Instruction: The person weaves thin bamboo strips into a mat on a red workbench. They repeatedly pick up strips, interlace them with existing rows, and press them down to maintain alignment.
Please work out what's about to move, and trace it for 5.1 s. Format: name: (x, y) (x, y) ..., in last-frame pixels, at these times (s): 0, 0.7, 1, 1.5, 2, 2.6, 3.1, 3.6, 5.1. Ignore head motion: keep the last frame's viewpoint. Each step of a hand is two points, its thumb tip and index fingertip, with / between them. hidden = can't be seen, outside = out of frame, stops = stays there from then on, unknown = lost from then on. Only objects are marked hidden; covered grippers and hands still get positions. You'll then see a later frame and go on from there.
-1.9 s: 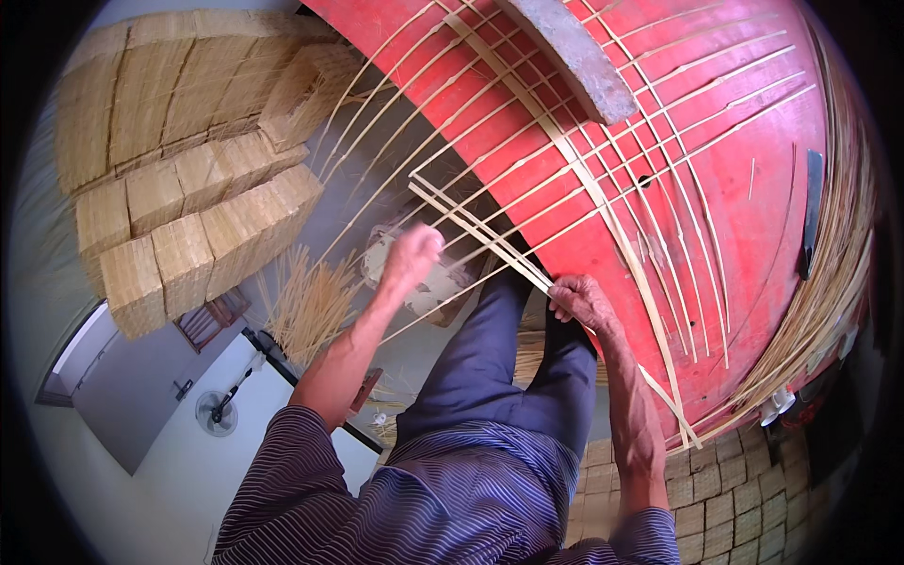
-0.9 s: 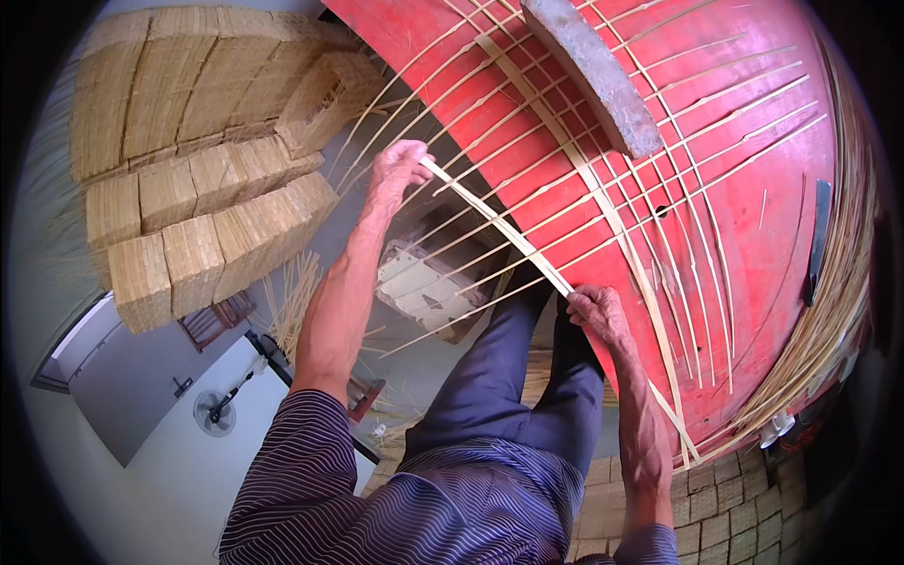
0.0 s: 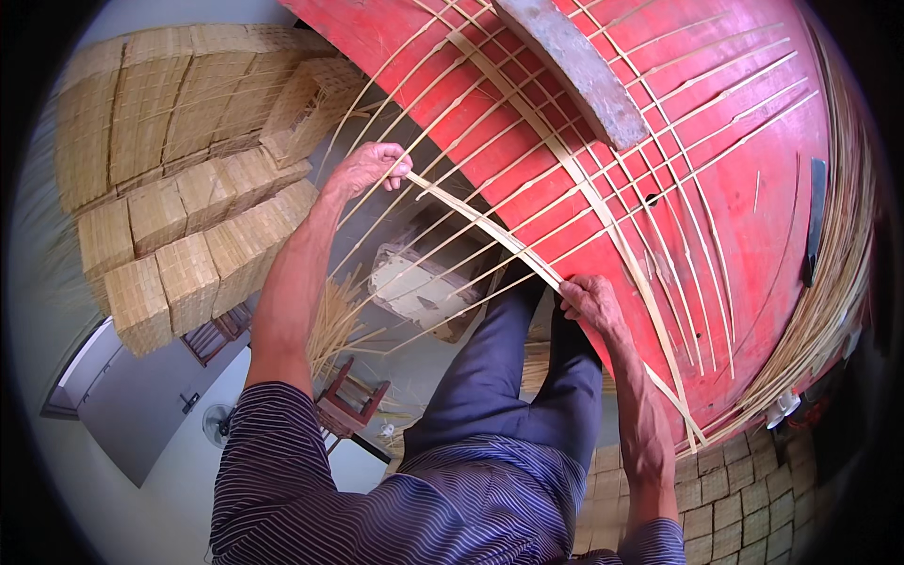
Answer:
pair of wide flat bamboo strips: (559, 285) (552, 279) (551, 279) (555, 264) (564, 252) (571, 250) (561, 245) (563, 244) (574, 248)
left hand: (410, 168)/(409, 166) (404, 163)/(399, 166) (410, 163)/(405, 166) (403, 138)/(404, 138) (432, 95)/(431, 95) (433, 99)/(432, 84) (403, 102)/(406, 86) (411, 97)/(413, 82) (425, 79)/(428, 69)
right hand: (566, 285)/(566, 298) (538, 251)/(541, 242) (512, 205)/(512, 199) (526, 218)/(528, 207) (532, 215)/(551, 207) (550, 214)/(558, 207) (529, 217)/(551, 202) (534, 214)/(552, 205) (551, 224)/(566, 211)

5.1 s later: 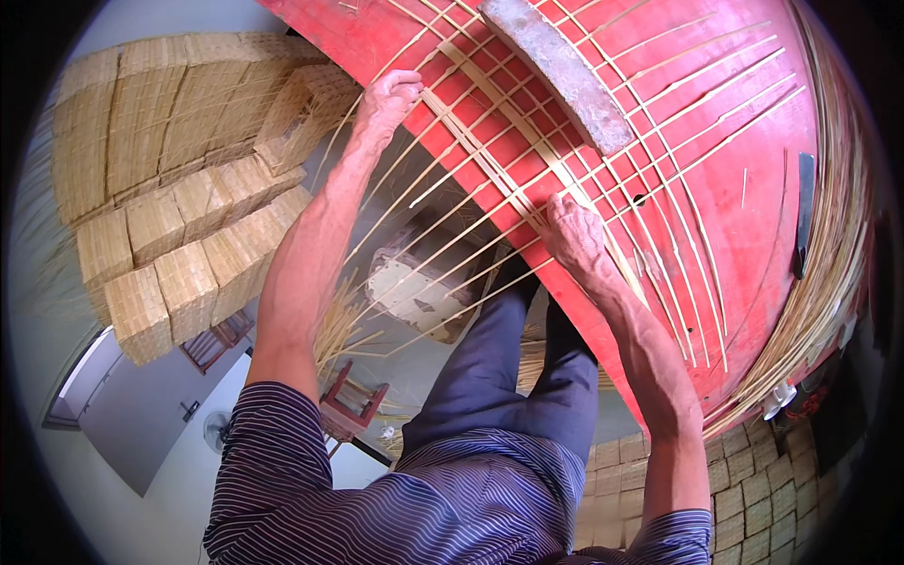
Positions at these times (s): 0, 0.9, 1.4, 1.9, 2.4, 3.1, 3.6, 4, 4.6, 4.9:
pair of wide flat bamboo strips: (565, 249) (576, 248) (566, 236) (565, 225) (569, 217) (584, 230) (577, 229) stops
left hand: (417, 88)/(420, 77) (462, 128)/(473, 109) (472, 136)/(489, 126) (482, 122)/(496, 116) (491, 118)/(498, 117) (512, 123)/(516, 116) (510, 137)/(524, 128) (519, 123)/(548, 119) (483, 105)/(490, 99) (487, 100)/(486, 97)
right hand: (543, 226)/(557, 213) (540, 206)/(563, 207) (530, 206)/(552, 195) (535, 207)/(555, 195) (544, 201)/(559, 186) (557, 199)/(569, 179) (550, 188)/(564, 175) (558, 183)/(562, 169) (545, 192)/(557, 173) (548, 193)/(561, 173)

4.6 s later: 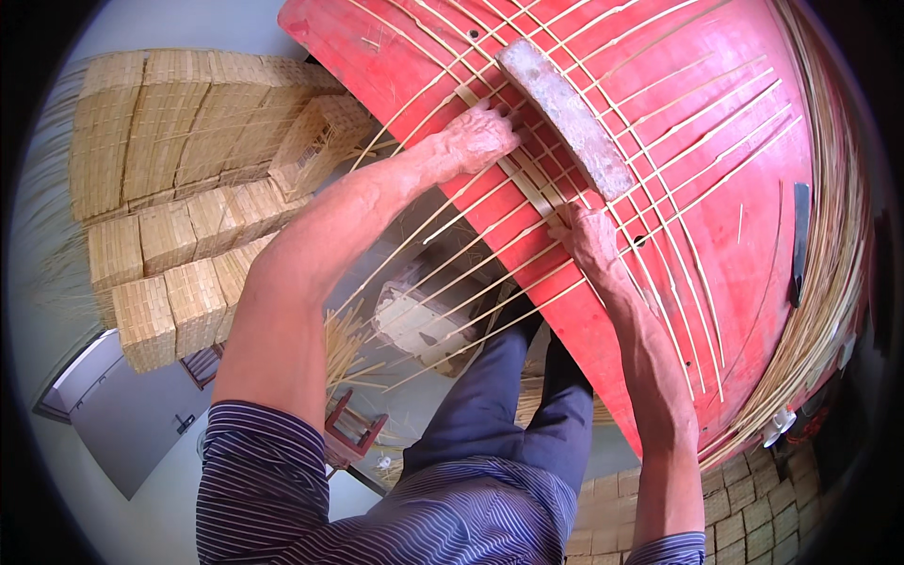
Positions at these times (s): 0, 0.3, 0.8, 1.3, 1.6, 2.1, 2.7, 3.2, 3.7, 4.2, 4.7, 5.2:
left hand: (493, 148)/(500, 142) (497, 143)/(497, 140) (495, 142)/(494, 143) (494, 140)/(500, 143) (496, 142)/(500, 142) (487, 150)/(481, 148) (495, 154)/(488, 158) (492, 156)/(487, 159) (493, 157)/(489, 154) (467, 135)/(460, 128) (459, 121)/(458, 113) (457, 126)/(456, 114)
right hand: (550, 232)/(561, 213) (553, 234)/(565, 214) (550, 233)/(562, 219) (553, 232)/(563, 218) (552, 231)/(562, 216) (528, 203)/(549, 202) (516, 161)/(529, 150) (520, 167)/(536, 152) (520, 162)/(532, 152) (519, 155)/(538, 163) (516, 156)/(530, 160) (520, 165)/(534, 160)

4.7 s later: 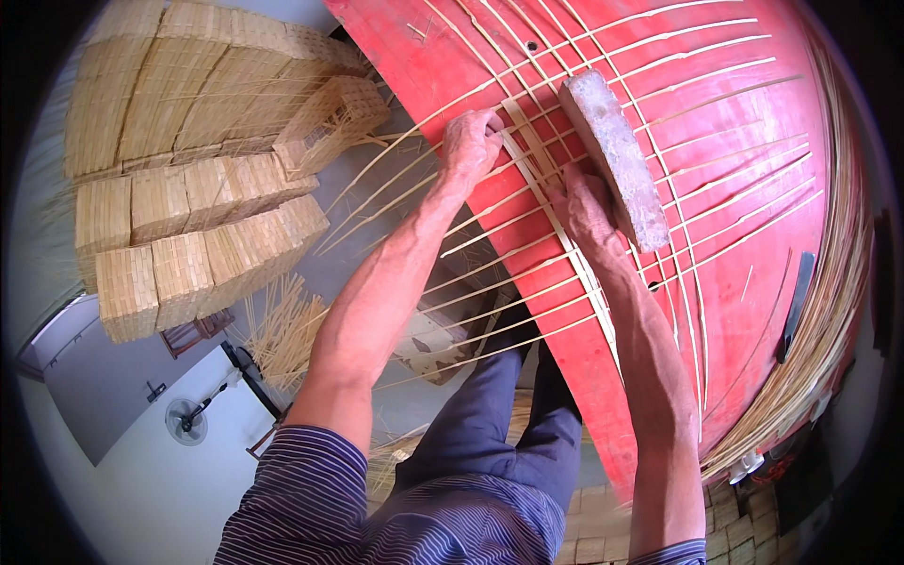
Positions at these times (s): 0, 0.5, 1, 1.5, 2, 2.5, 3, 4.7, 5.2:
pair of wide flat bamboo strips: (592, 285) (590, 287) (583, 274) (585, 275) (590, 277) (586, 276) (585, 280) (603, 323) (600, 319)
left hand: (498, 134)/(498, 125) (496, 140)/(496, 127) (500, 137)/(497, 125) (502, 138)/(497, 125) (511, 136)/(506, 124) (502, 133)/(501, 125) (500, 140)/(499, 120) (598, 301)/(595, 289) (590, 295)/(590, 284)
right hand: (550, 182)/(562, 189) (551, 191)/(566, 189) (517, 132)/(523, 131) (522, 133)/(518, 128) (517, 137)/(522, 136) (543, 150)/(548, 148) (541, 171)/(545, 166) (612, 374)/(624, 366) (615, 370)/(617, 364)

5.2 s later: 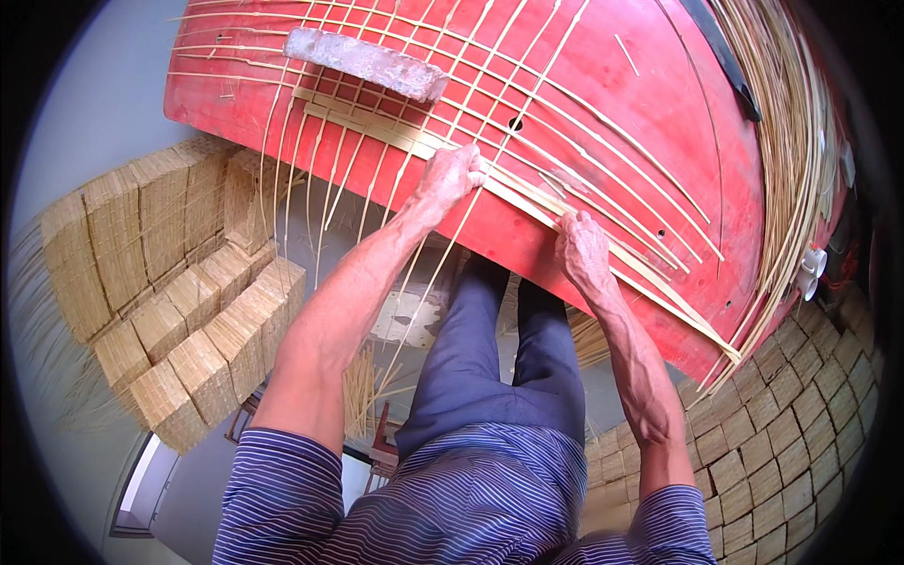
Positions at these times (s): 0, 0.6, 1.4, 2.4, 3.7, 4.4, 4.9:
pair of wide flat bamboo strips: (508, 195) (508, 196) (511, 201) (510, 198) (519, 199) (542, 215) (583, 240)
left hand: (481, 179)/(472, 169) (486, 179)/(475, 171) (486, 170)/(477, 173) (476, 176)/(464, 169) (560, 222)/(554, 213) (557, 222)/(547, 215) (553, 224)/(536, 214)
right hand: (567, 236)/(566, 228) (564, 236)/(566, 230) (495, 192)/(495, 202) (622, 274)/(631, 287) (581, 245)/(576, 255) (608, 281)/(607, 291) (685, 324)/(684, 327)

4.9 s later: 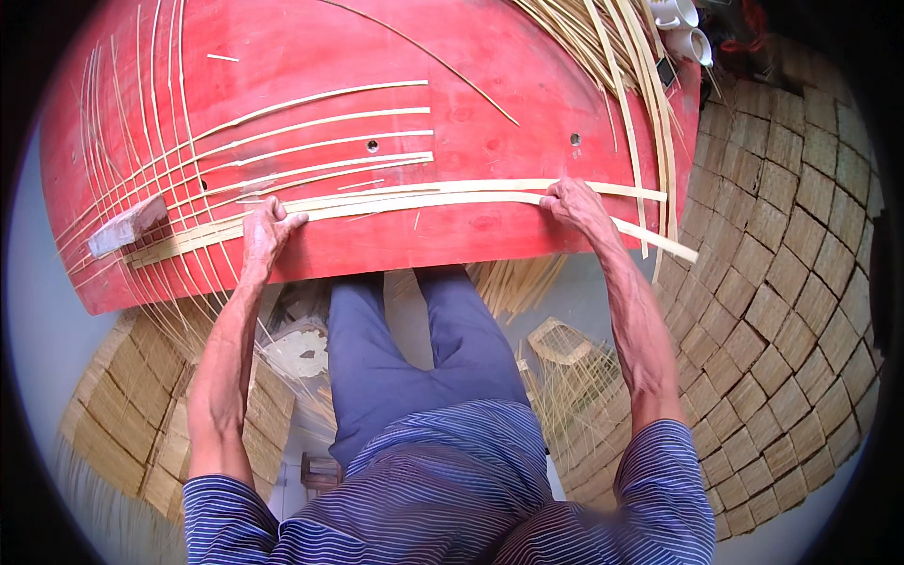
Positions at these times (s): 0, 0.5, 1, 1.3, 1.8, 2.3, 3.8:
pair of wide flat bamboo strips: (322, 213) (324, 213) (324, 212) (322, 214) (348, 209) (352, 210) (336, 215)
right hand: (544, 200)/(552, 203) (544, 197)/(548, 200) (546, 197)/(551, 200) (541, 196)/(545, 198) (613, 206)/(619, 211) (612, 203)/(617, 209) (682, 146)/(682, 147)

